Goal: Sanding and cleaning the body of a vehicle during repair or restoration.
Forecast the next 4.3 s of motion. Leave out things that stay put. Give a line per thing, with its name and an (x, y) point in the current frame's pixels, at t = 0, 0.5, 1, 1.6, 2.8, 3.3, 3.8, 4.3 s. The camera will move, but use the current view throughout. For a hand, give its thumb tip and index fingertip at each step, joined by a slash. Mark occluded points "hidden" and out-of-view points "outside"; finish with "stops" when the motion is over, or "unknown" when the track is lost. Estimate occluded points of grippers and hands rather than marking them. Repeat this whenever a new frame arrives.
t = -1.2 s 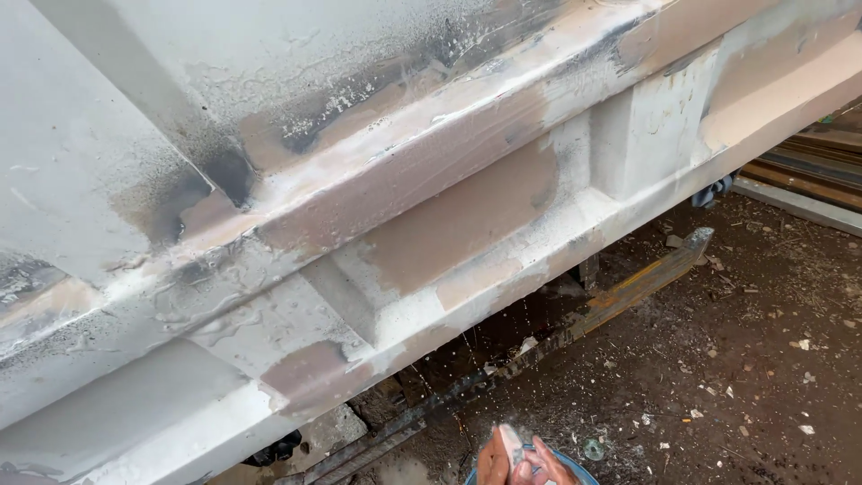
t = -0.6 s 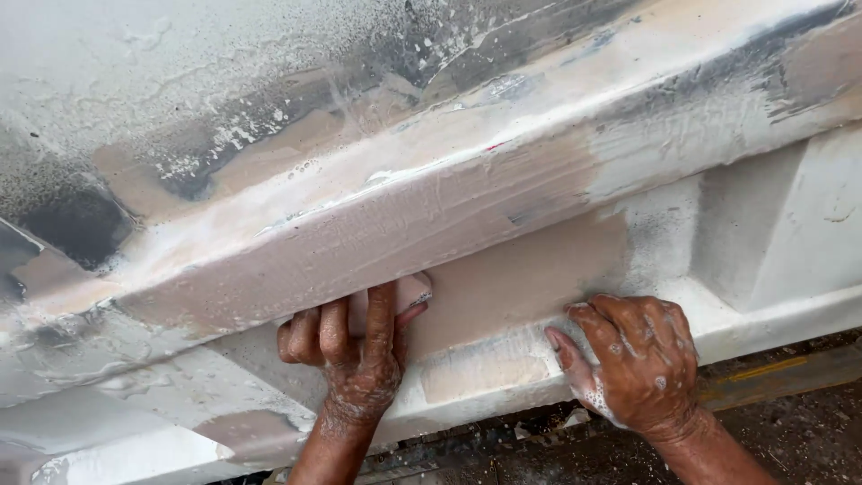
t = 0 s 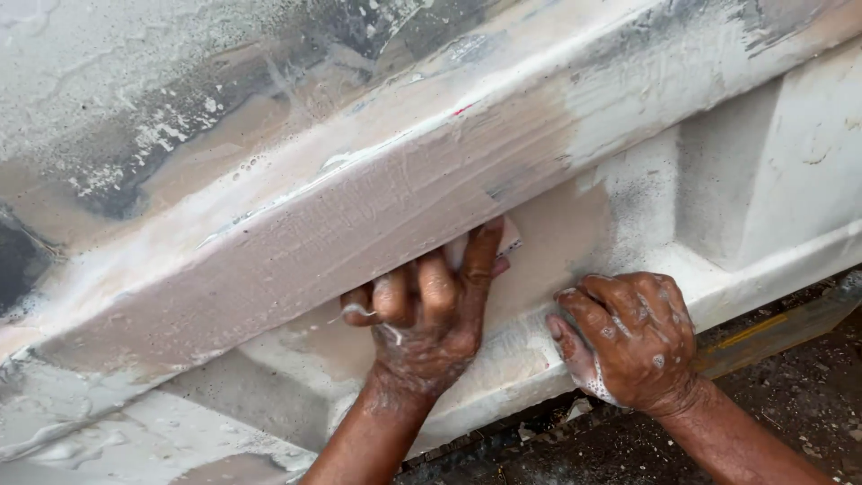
folded pinkish sandpaper: (481, 241) (565, 209) (590, 199) (374, 310) (360, 312) (345, 303) (411, 276) (473, 250)
left hand: (506, 258)/(495, 211) (527, 255)/(529, 216) (561, 246)/(585, 195) (471, 295)/(493, 253) (385, 307)/(390, 269) (354, 304)/(331, 280) (459, 281)/(452, 242) (458, 272)/(453, 241)
right hand: (566, 319)/(579, 292) (568, 322)/(579, 300) (568, 320)/(585, 299) (570, 317)/(584, 301) (547, 323)/(564, 315) (525, 311)/(540, 311) (545, 318)/(558, 311) (545, 319)/(556, 313)

